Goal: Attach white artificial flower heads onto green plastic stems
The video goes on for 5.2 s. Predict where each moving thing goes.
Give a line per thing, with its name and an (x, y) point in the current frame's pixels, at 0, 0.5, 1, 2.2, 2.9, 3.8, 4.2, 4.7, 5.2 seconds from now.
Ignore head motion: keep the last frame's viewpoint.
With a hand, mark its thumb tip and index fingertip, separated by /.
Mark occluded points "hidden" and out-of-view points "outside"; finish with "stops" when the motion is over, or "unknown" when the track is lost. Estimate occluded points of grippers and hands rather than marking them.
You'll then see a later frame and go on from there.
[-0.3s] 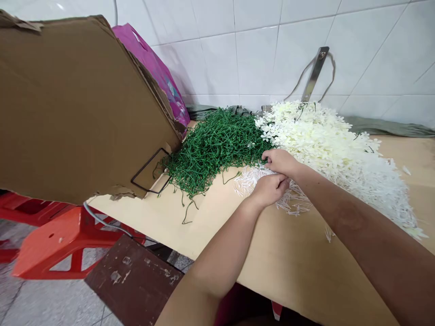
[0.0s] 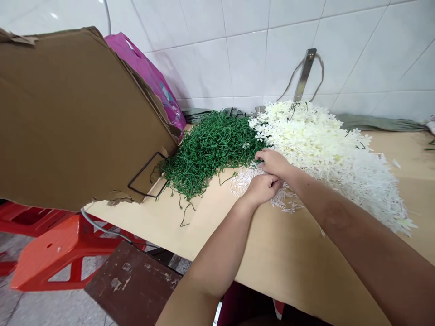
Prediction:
bent green plastic stem: hidden (262, 146) (275, 161) (223, 171) (273, 208) (282, 225) stops
left hand: (280, 183)/(278, 192) (275, 172)/(277, 177) (268, 162)/(268, 158) (209, 150)/(223, 153) (283, 201)/(288, 202) (276, 174)/(278, 170) (282, 172)/(284, 169) (280, 172)/(274, 170) (297, 179)/(290, 177)
right hand: (260, 164)/(256, 161) (262, 149)/(260, 150) (282, 160)/(284, 162) (230, 197)/(231, 195) (296, 186)/(291, 188) (319, 171)/(325, 171) (307, 177)/(306, 169) (303, 180)/(301, 182) (298, 184)/(299, 187)

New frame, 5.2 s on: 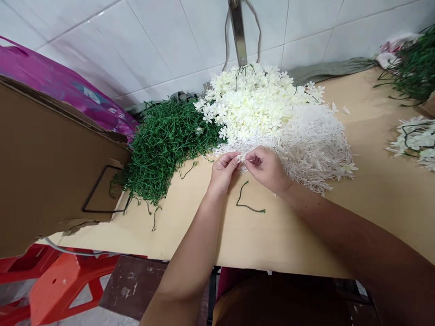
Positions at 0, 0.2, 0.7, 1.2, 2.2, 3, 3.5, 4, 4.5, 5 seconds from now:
bent green plastic stem: (241, 205) (241, 205) (241, 205) (241, 205) (241, 205) (226, 194) stops
white artificial flower head: (242, 158) (243, 158) (242, 161) (243, 161) (242, 162) (244, 168) stops
left hand: (243, 157)/(240, 155) (245, 158)/(241, 156) (245, 160)/(242, 159) (247, 161)/(242, 161) (247, 159)/(240, 164) (240, 176)/(239, 176) (245, 172)/(238, 173) (245, 171)/(240, 173) (242, 172)/(239, 175) (241, 173)/(240, 175)
right hand: (247, 161)/(248, 163) (248, 161)/(249, 163) (247, 161)/(248, 166) (248, 162)/(248, 166) (237, 166)/(246, 162) (240, 172)/(247, 168) (239, 172)/(247, 169) (238, 173)/(247, 170) stops

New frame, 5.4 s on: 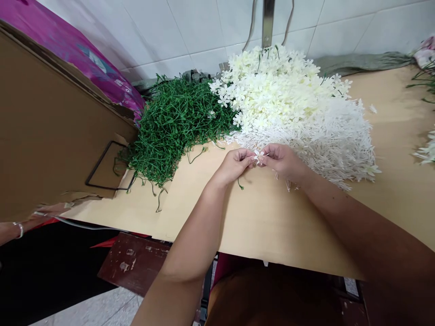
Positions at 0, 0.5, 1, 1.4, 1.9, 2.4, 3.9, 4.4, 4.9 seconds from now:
bent green plastic stem: (239, 178) (238, 179) (240, 178) (242, 179) (245, 178) (247, 178) (248, 179) (264, 140) (242, 181)
white artificial flower head: (258, 157) (259, 157) (260, 153) (262, 154) (263, 154) (262, 154) (262, 155) (285, 139) (247, 174)
left hand: (260, 159)/(254, 162) (258, 159)/(256, 160) (260, 153)/(253, 161) (264, 151)/(255, 161) (264, 150)/(258, 160) (265, 149)/(257, 160) (268, 148)/(257, 162) (260, 161)/(262, 146) (255, 160)/(257, 163)
right hand: (253, 162)/(262, 160) (256, 161)/(261, 158) (263, 154)/(263, 154) (258, 157)/(262, 156) (262, 155)/(267, 154) (261, 155)/(267, 155) (257, 158)/(266, 155) (283, 137)/(290, 134) (297, 171)/(292, 169)

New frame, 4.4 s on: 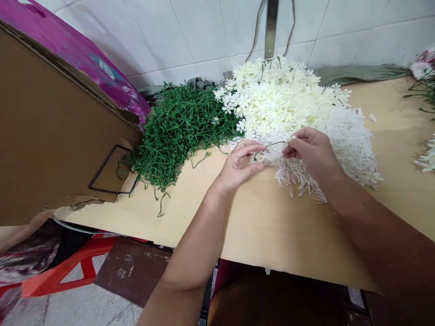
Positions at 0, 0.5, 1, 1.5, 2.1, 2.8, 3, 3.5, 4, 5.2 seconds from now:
bent green plastic stem: (268, 146) (246, 186) (257, 208) stops
white artificial flower head: (289, 145) (251, 180) (287, 206) stops
white artificial flower head: hidden hidden hidden hidden hidden hidden (279, 147) (274, 149) (248, 143) (266, 155)
left hand: (265, 166)/(266, 152) (260, 165)/(261, 169) (257, 163)/(256, 164) (218, 147)/(219, 146) (247, 142)/(245, 138) (259, 140)/(252, 144) (282, 150)/(269, 151) (280, 151)/(268, 153) (251, 145)/(247, 144) (269, 154)/(266, 149)
right hand: (287, 143)/(294, 141) (303, 178)/(297, 175) (266, 168)/(264, 173) (281, 146)/(283, 149) (288, 141)/(292, 142) (286, 138)/(287, 135) (280, 141)/(283, 137) (274, 144)/(280, 141) (281, 141)/(283, 137) (274, 150)/(273, 151)

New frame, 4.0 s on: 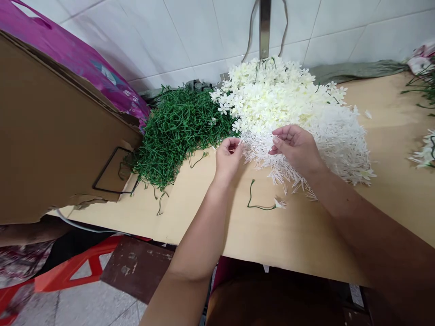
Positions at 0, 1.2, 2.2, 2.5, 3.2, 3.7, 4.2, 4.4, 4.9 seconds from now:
white artificial flower head: (242, 143) (259, 154) (256, 161) (255, 163) (256, 163) (255, 162) (256, 161) (255, 162) (260, 160)
left hand: (245, 145)/(241, 144) (262, 153)/(259, 148) (255, 161)/(262, 150) (254, 164)/(262, 149) (255, 160)/(262, 147) (254, 156)/(261, 146) (255, 153)/(261, 146) (257, 154)/(263, 146) (263, 152)/(268, 141)
right hand: (273, 141)/(275, 136) (267, 149)/(266, 150) (261, 158)/(260, 162) (260, 159)/(257, 164) (260, 157)/(259, 163) (260, 158)/(259, 164) (261, 157)/(260, 163) (260, 160)/(258, 166) (264, 157)/(260, 157)

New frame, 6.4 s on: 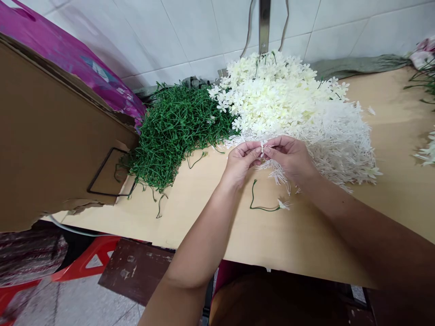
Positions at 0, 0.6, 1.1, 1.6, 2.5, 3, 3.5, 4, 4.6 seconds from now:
bent green plastic stem: (254, 207) (254, 207) (254, 207) (254, 207) (254, 207) (254, 207) (254, 207) (242, 174) (240, 180)
white artificial flower head: (283, 205) (283, 205) (283, 205) (283, 205) (283, 205) (283, 205) (283, 205) (237, 186) (244, 194)
white artificial flower head: (262, 149) (261, 147) (260, 149) (262, 156) (261, 156) (264, 155) (263, 154) (263, 155) (265, 159)
left hand: (266, 147)/(260, 146) (262, 145)/(256, 152) (260, 145)/(257, 152) (266, 148)/(260, 157) (266, 150)/(260, 158) (203, 156)/(199, 155) (259, 185)/(245, 181) (255, 168)/(254, 165) (264, 163)/(257, 164)
right hand: (260, 151)/(266, 147) (261, 152)/(264, 146) (263, 154)/(266, 156) (261, 152)/(267, 155) (258, 157)/(266, 156) (261, 155)/(270, 154) (260, 157)/(266, 155) (259, 156)/(268, 155) (266, 161)/(269, 159)

